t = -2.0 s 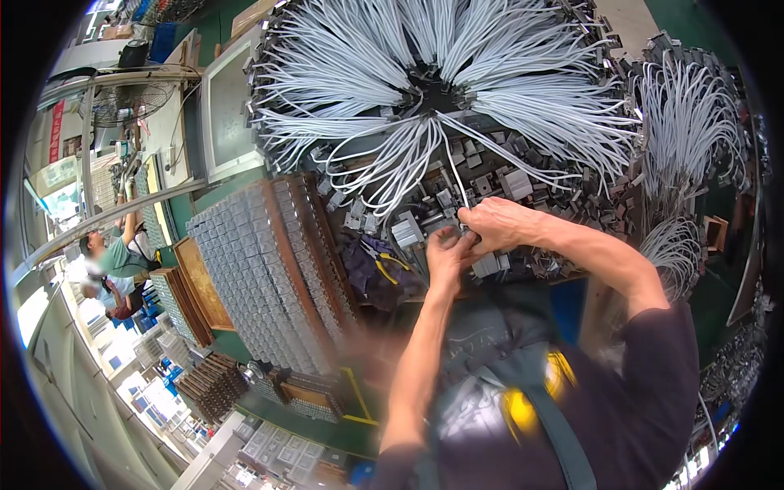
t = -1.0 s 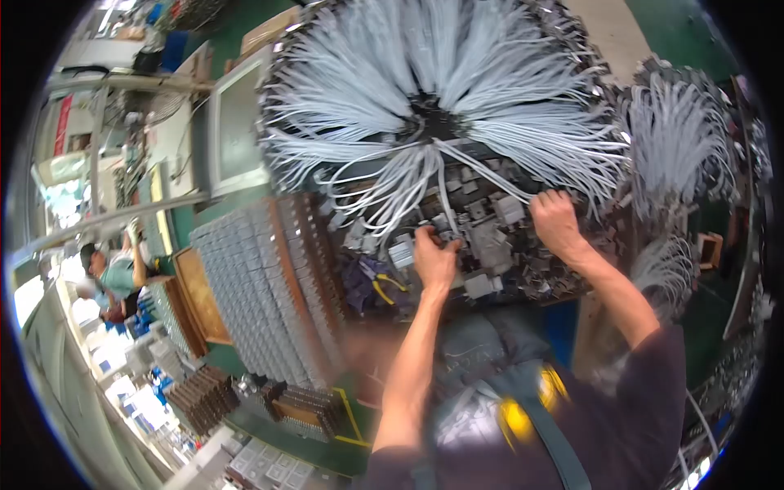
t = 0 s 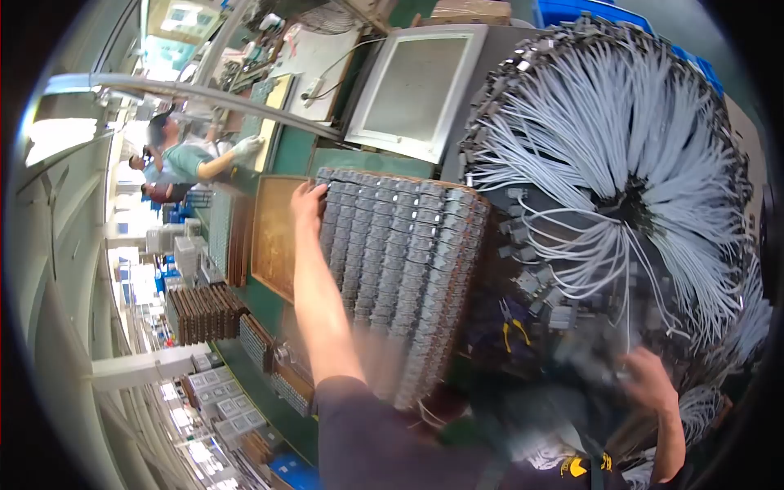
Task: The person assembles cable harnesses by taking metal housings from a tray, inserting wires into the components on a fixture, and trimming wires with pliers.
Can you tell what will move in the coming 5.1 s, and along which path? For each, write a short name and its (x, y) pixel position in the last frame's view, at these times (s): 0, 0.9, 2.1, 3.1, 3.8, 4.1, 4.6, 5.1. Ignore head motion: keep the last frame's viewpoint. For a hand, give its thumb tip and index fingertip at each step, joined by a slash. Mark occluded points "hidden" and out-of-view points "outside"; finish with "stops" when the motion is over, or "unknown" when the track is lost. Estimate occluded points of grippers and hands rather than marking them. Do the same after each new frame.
white cable: (649, 279) (652, 286) (646, 292) (641, 290) (646, 294) (649, 295) (637, 283) (631, 282)
small metal housing: (321, 186) (474, 208) (607, 366) (600, 370) (608, 366) (608, 353) (597, 330) (601, 322)
left hand: (325, 186)/(310, 182) (490, 232)/(470, 184) (604, 386)/(612, 353) (604, 387)/(605, 353) (609, 372)/(607, 359) (608, 356)/(604, 348) (612, 334)/(599, 320) (608, 325)/(600, 314)
right hand: (622, 386)/(622, 361) (650, 383)/(661, 361) (623, 377)/(624, 358) (617, 367)/(614, 350) (624, 355)/(621, 355) (618, 380)/(628, 353) (616, 345)/(625, 331) (669, 317)/(677, 304)

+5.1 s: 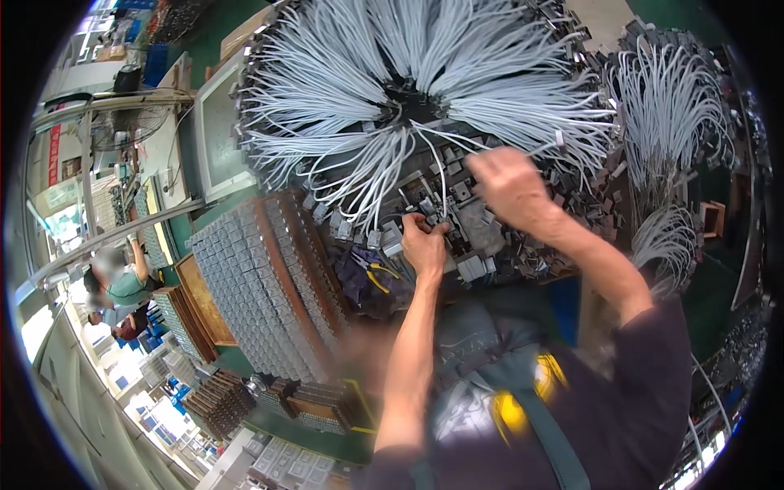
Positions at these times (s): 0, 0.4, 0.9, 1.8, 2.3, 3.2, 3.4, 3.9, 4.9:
white cable: (461, 145) (466, 152) (410, 171) (448, 173) (463, 154) (454, 177) (455, 177) (453, 175) (437, 166)
small metal housing: hidden hidden (187, 253) (336, 242) (486, 232) (437, 261) (439, 263) (448, 262) (429, 226)
left hand: (442, 223)/(422, 220) (436, 236)/(418, 217) (187, 257)/(178, 257) (152, 263)/(145, 257) (485, 246)/(481, 216) (452, 276)/(444, 245) (452, 278)/(441, 244) (458, 271)/(444, 254) (442, 227)/(422, 224)
right hand: (481, 181)/(480, 164) (530, 179)/(526, 173) (495, 213)/(491, 201) (503, 249)/(506, 238) (525, 215)/(494, 199) (458, 263)/(447, 246) (459, 262)/(450, 241) (457, 240)/(457, 242) (453, 228)/(450, 218)

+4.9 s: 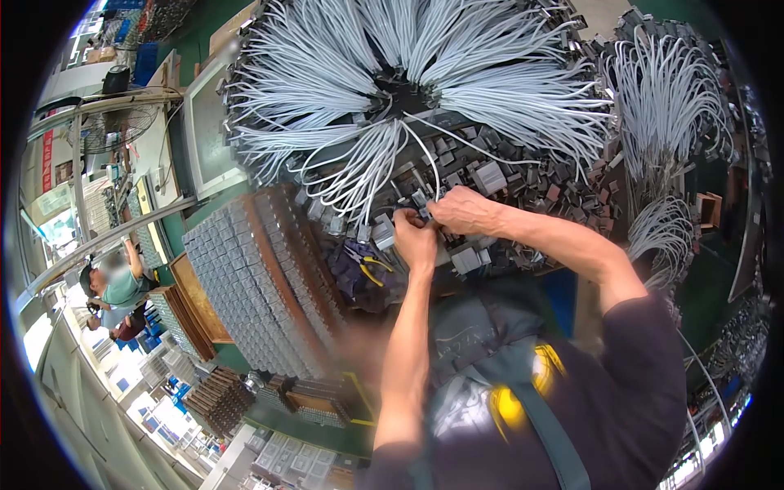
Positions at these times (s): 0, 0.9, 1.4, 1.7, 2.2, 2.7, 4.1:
white cable: (429, 157) (423, 172) (423, 172) (423, 172) (423, 172) hidden hidden
white cable: (468, 145) (465, 134) (431, 183) (438, 171) (446, 156) (440, 159) (426, 172)
small metal housing: hidden hidden (259, 363) (259, 364) (242, 374) (451, 233) (432, 255)
left hand: (434, 219)/(414, 216) (251, 372)/(243, 366) (261, 367)/(249, 358) (261, 366)/(248, 356) (247, 369)/(231, 370) (458, 243)/(447, 214) (443, 272)/(434, 242)
right hand: (446, 220)/(442, 210) (505, 166)/(516, 163) (480, 251)/(468, 229) (502, 247)/(474, 230) (520, 224)/(501, 209) (496, 244)/(478, 225) (452, 262)/(443, 241)

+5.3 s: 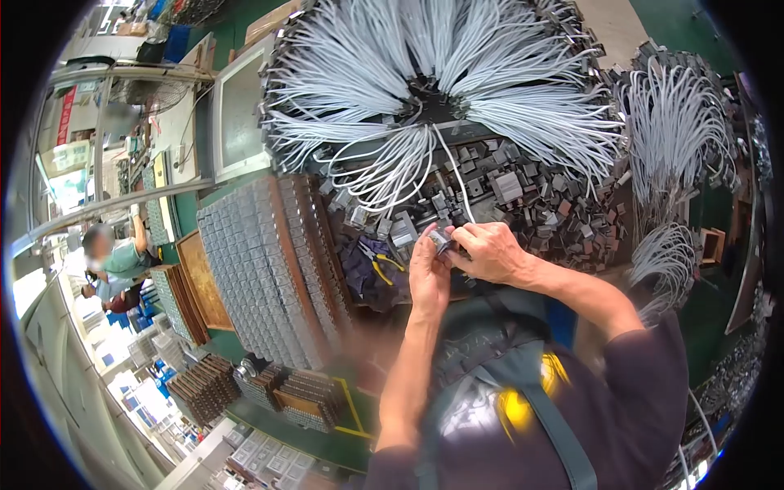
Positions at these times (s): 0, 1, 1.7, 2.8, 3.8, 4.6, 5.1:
yellow-handled pliers: (379, 261) (380, 264) (404, 307) (427, 291) (380, 258) stops
small metal housing: (440, 240) (358, 334) (356, 330) (366, 324) (433, 272) (451, 258) (450, 262)
left hand: (424, 241)/(436, 225) (368, 341)/(341, 321) (352, 345)/(344, 313) (364, 327)/(357, 308) (446, 284)/(432, 258) (462, 273)/(453, 243) (458, 278)/(457, 246)
right hand: (452, 253)/(453, 231) (379, 261)/(376, 249) (411, 305)/(400, 296) (418, 293)/(416, 287) (484, 256)/(471, 232) (471, 261)/(466, 239) (471, 260)/(469, 241)

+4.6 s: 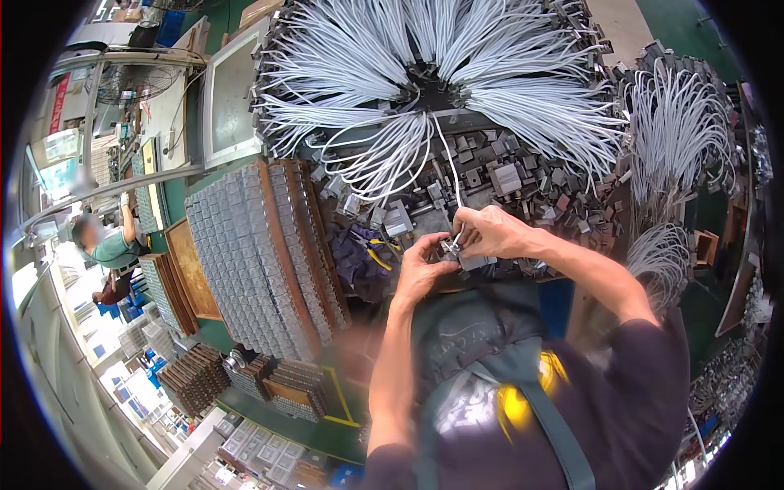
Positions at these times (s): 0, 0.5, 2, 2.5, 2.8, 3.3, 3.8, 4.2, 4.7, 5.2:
white cable: (451, 163) (452, 165) (453, 145) (446, 146) (438, 147) (440, 138) hidden hidden hidden hidden
small metal housing: (447, 250) (447, 254) (432, 237) (428, 249) (417, 244) hidden hidden hidden hidden hidden
bundle of looped white cables: (390, 153) (390, 153) (390, 153) (390, 153) (390, 153) (390, 153) (376, 152) (366, 173) (340, 185) (494, 303)
left hand: (458, 266)/(449, 235) (454, 271)/(454, 238) (441, 226)/(426, 221) (431, 236)/(423, 230) (422, 232)/(414, 225) (457, 186)/(431, 168) (406, 173)/(402, 165) (392, 218)/(380, 205) (363, 263)/(350, 252) (428, 359)/(409, 349)
right hand: (469, 254)/(464, 231) (469, 253)/(467, 233) (463, 222)/(465, 199) (455, 221)/(455, 201) (448, 212)/(435, 178) (466, 127)/(445, 105) (419, 127)/(394, 114) (407, 148)/(394, 137) (379, 163)/(375, 148) (563, 294)/(577, 281)

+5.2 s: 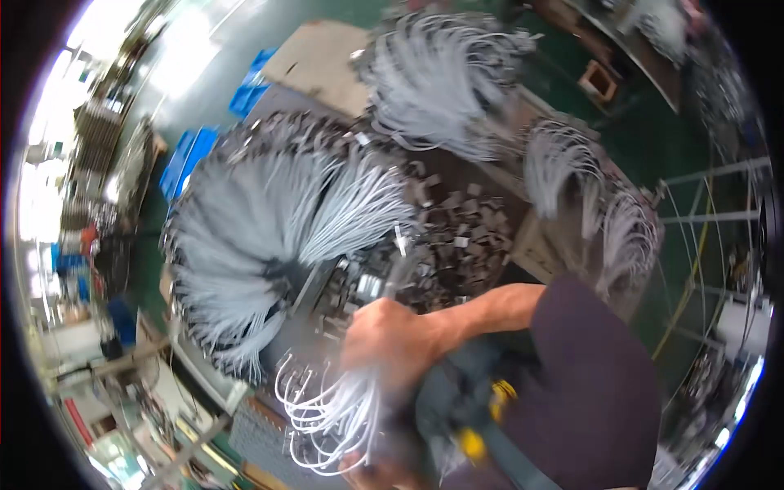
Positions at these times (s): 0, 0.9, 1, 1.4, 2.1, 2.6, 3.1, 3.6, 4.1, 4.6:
bundle of looped white cables: (337, 410) (624, 210) (613, 215) (624, 202) hidden hidden hidden hidden hidden hidden
bundle of white cables with metal ends: hidden hidden hidden hidden (341, 236) (313, 289) (334, 295) (326, 307) (337, 290) (330, 295)
left hand: (354, 454)/(350, 452) (484, 316)/(487, 306) (473, 318)/(477, 308) (450, 332)/(443, 321) (405, 371)/(392, 366) (388, 369)/(377, 364) (395, 374)/(383, 370) (405, 347)/(392, 340) (386, 297)/(389, 291) (359, 304)/(363, 291)
right hand: (369, 376)/(363, 365) (602, 222)/(614, 215) (594, 228)/(600, 224) (585, 210)/(593, 207) (357, 217)/(345, 211) (319, 291)/(316, 286) (318, 301)/(331, 281) (374, 313)/(351, 294) (388, 300)/(352, 271) (373, 298)/(338, 266)

